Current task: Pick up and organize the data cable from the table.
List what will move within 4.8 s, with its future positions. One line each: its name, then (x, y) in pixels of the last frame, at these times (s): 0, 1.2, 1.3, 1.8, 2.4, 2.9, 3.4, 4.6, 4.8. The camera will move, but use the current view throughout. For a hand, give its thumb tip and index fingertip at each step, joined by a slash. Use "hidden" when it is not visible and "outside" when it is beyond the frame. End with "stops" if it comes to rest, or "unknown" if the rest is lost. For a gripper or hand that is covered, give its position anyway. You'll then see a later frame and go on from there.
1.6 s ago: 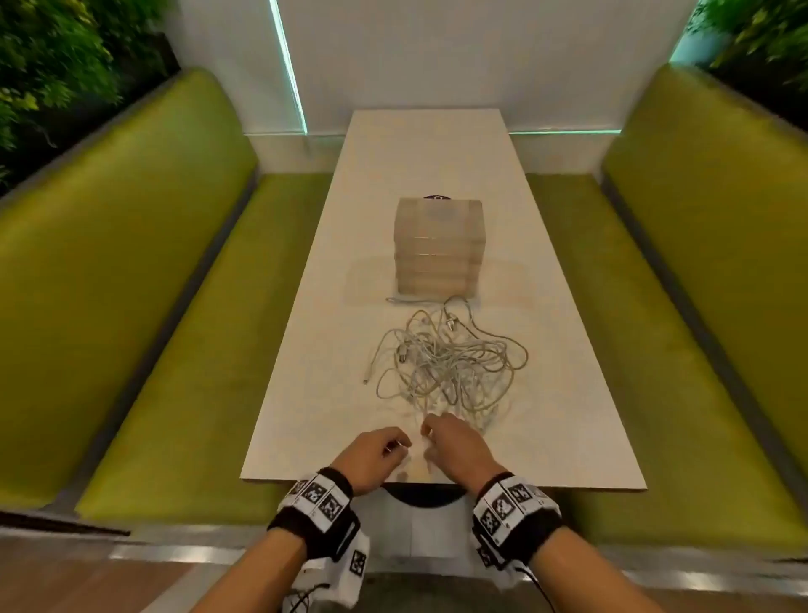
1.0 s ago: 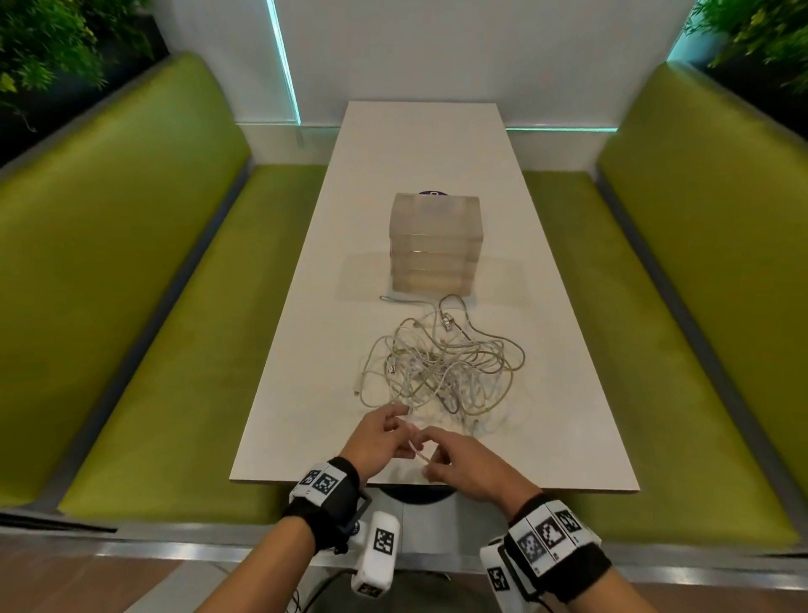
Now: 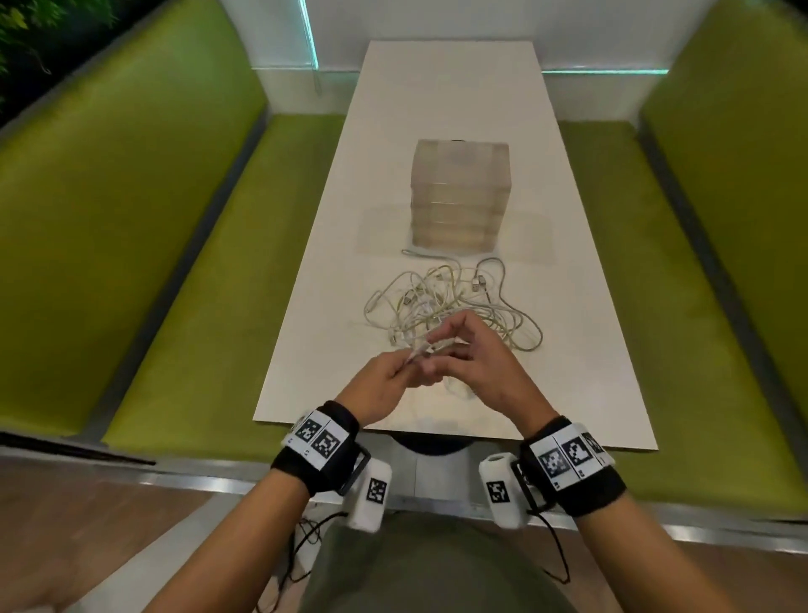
tangled pile of data cables: (452, 306) (480, 305) (479, 304) (483, 301) (488, 300) (483, 307) (468, 305) (480, 300) (477, 302)
white data cable: (423, 353) (415, 325) (416, 325) (366, 315) (388, 297) (407, 319) (434, 315) (402, 308) (415, 311)
left hand: (426, 358)/(434, 363) (413, 329)/(423, 325) (401, 332)/(417, 331) (359, 279)/(365, 300) (393, 263)/(409, 271) (422, 341)/(408, 321) (419, 328)/(427, 317) (427, 306)/(402, 308) (436, 316)/(414, 302)
right hand: (428, 366)/(440, 339) (417, 322)/(422, 340) (421, 327)/(427, 343) (431, 319)/(435, 331) (407, 341)/(419, 333) (444, 309)/(439, 318) (447, 303)/(443, 303) (453, 306)/(444, 313) (450, 310)/(445, 317)

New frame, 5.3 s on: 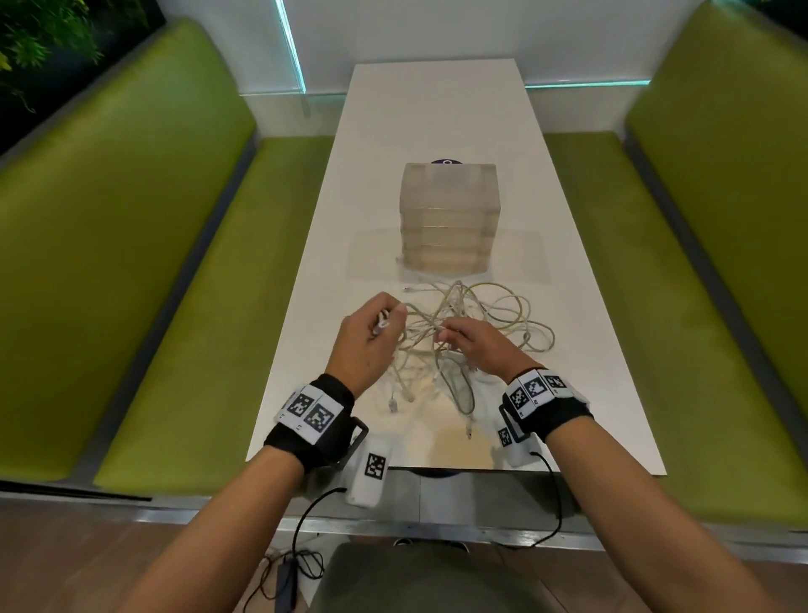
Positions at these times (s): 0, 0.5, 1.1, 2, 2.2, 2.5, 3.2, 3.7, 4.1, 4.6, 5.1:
tangled pile of data cables: (473, 324) (472, 323) (473, 326) (489, 323) (488, 322) (471, 321) (461, 345) stops
white data cable: (385, 324) (420, 342) (407, 313) (452, 343) (449, 343) (406, 302) (408, 375) (327, 449) (354, 424) (388, 409) (347, 409)
left hand: (404, 305)/(401, 326) (425, 339)/(426, 315) (413, 316)/(405, 312) (441, 337)/(443, 334) (443, 337)/(442, 338) (403, 306)/(413, 301) (420, 386)/(418, 387) (364, 329)/(356, 342) (365, 345)/(388, 346) (398, 359)/(417, 364) (362, 329)/(382, 341)
right hand: (443, 331)/(440, 342) (439, 342)/(433, 351) (450, 331)/(442, 336) (436, 349)/(438, 356) (438, 341)/(435, 350) (473, 332)/(454, 335) (407, 395)/(392, 345) (420, 474)/(418, 482) (428, 483)/(417, 473) (395, 396)/(395, 363) (401, 471)/(395, 425)

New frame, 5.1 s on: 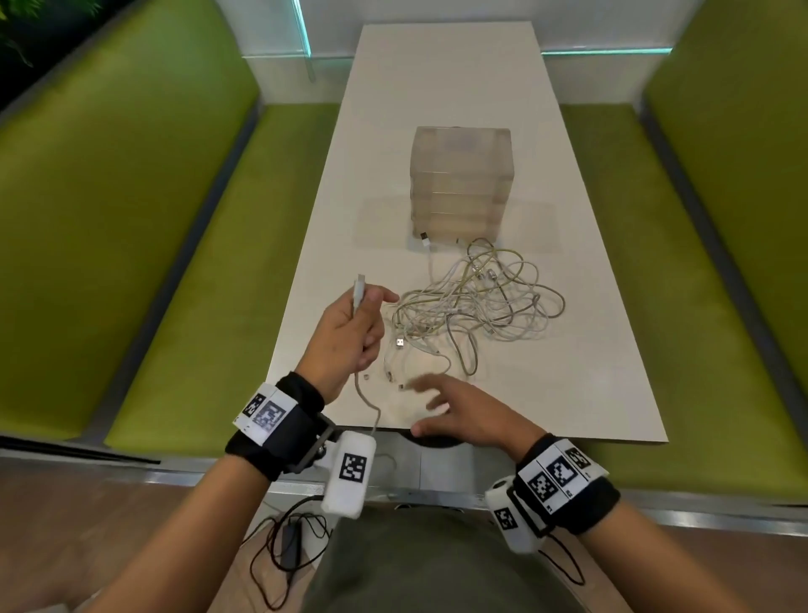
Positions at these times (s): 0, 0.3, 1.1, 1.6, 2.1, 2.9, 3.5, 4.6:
tangled pile of data cables: (477, 300) (477, 300) (491, 287) (492, 285) (494, 285) (463, 298) (491, 294) (492, 295)
white data cable: (359, 367) (376, 363) (390, 365) (407, 365) (407, 371) (339, 339) (391, 309) (423, 300)
left hand: (374, 288)/(394, 301) (376, 304)/(392, 312) (392, 326)/(397, 314) (406, 326)/(420, 335) (400, 320)/(420, 332) (345, 269)/(363, 275) (406, 275)/(422, 283) (444, 264)/(444, 291)
right hand: (409, 429)/(404, 387) (382, 405)/(383, 413) (423, 319)/(423, 319) (402, 346)/(407, 343) (397, 352)/(422, 340) (422, 270)/(420, 292) (413, 284)/(412, 305) (445, 276)/(438, 286)

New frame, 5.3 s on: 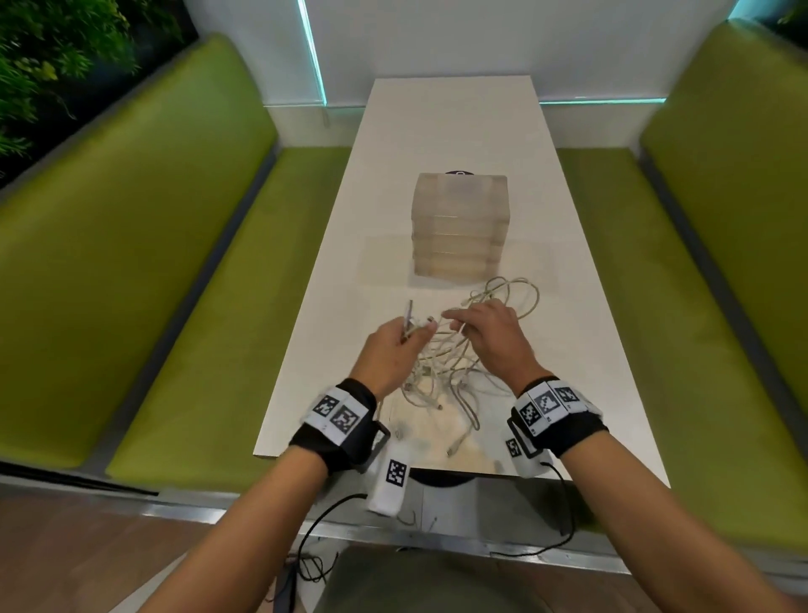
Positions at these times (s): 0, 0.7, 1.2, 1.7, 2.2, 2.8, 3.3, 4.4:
tangled pile of data cables: (462, 351) (449, 353) (450, 354) (450, 354) (447, 356) stops
white data cable: (404, 339) (376, 341) (392, 330) (410, 321) (402, 313) (398, 306) (398, 309) (388, 310)
left hand: (435, 321)/(413, 346) (397, 313)/(379, 337) (416, 319)/(399, 341) (426, 320)/(414, 326) (411, 309)/(402, 316) (408, 300)/(398, 312) (411, 308)/(403, 318) (401, 305)/(392, 317)
right hand: (464, 324)/(444, 313) (455, 331)/(457, 332) (444, 329)/(437, 326) (440, 322)/(433, 322) (442, 323)/(441, 316) (434, 328)/(445, 319) (456, 343)/(443, 317) (474, 326)/(463, 321)

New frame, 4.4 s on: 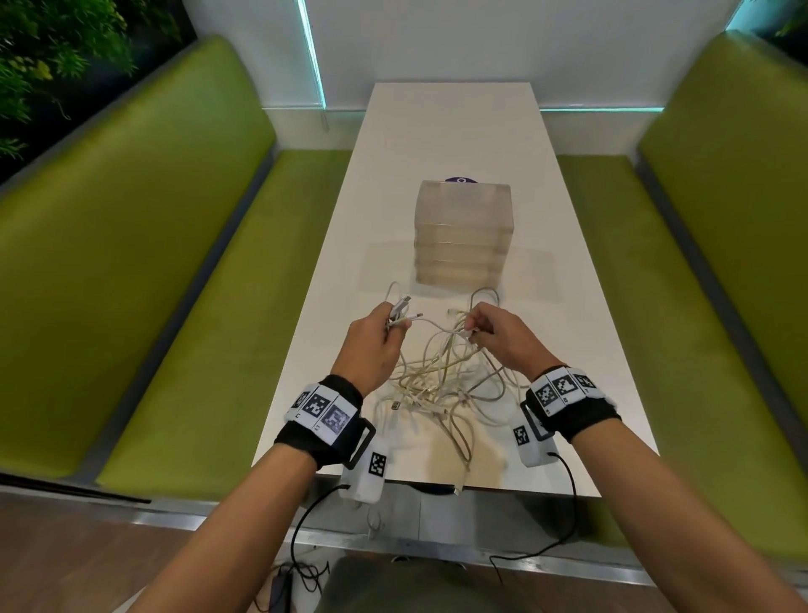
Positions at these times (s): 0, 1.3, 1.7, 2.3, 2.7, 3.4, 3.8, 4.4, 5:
tangled pile of data cables: (449, 370) (479, 356) (463, 376) (463, 376) (463, 373) (484, 357) (476, 355) (454, 350) (468, 343)
white data cable: (393, 322) (369, 394) (353, 410) (376, 414) (356, 408) (403, 392) (385, 374) (337, 353) (392, 364)
left hand: (406, 317)/(397, 329) (397, 381)/(394, 371) (362, 357)/(367, 387) (381, 359)/(393, 389) (369, 368)/(374, 384) (411, 362)/(429, 353) (387, 334)/(401, 342) (325, 294)/(345, 307) (420, 324)/(409, 346)
right hand: (478, 337)/(468, 333) (414, 431)/(407, 423) (441, 510)/(406, 490) (404, 463)/(379, 448) (479, 471)/(466, 464) (422, 372)/(428, 372) (413, 392)/(418, 396) (438, 344)/(437, 354) (416, 356)/(417, 364)

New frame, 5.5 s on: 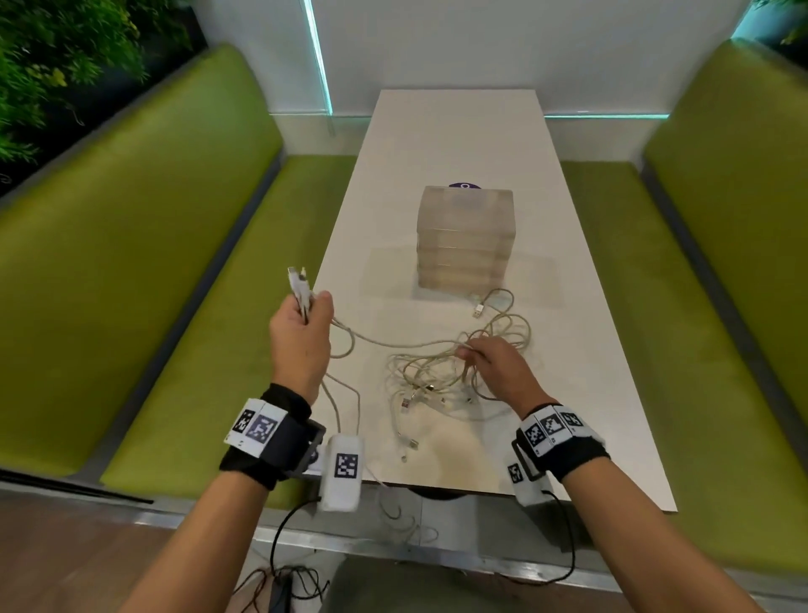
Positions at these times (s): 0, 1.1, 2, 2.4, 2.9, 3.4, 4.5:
tangled pile of data cables: (454, 361) (464, 367) (475, 374) (459, 376) (470, 391) stops
white data cable: (313, 335) (342, 354) (378, 333) (326, 331) (335, 346) (394, 395) (362, 412)
left hand: (326, 293)/(316, 317) (355, 322)/(340, 337) (393, 323)/(387, 343) (339, 313)/(332, 334) (344, 329)/(338, 344) (405, 387)/(402, 390) (363, 335)/(369, 355)
right hand: (457, 350)/(468, 367) (465, 352)/(470, 364) (427, 358)/(438, 370) (441, 365)/(449, 351) (455, 373)/(451, 349) (423, 351)/(415, 338) (417, 528)/(412, 508)

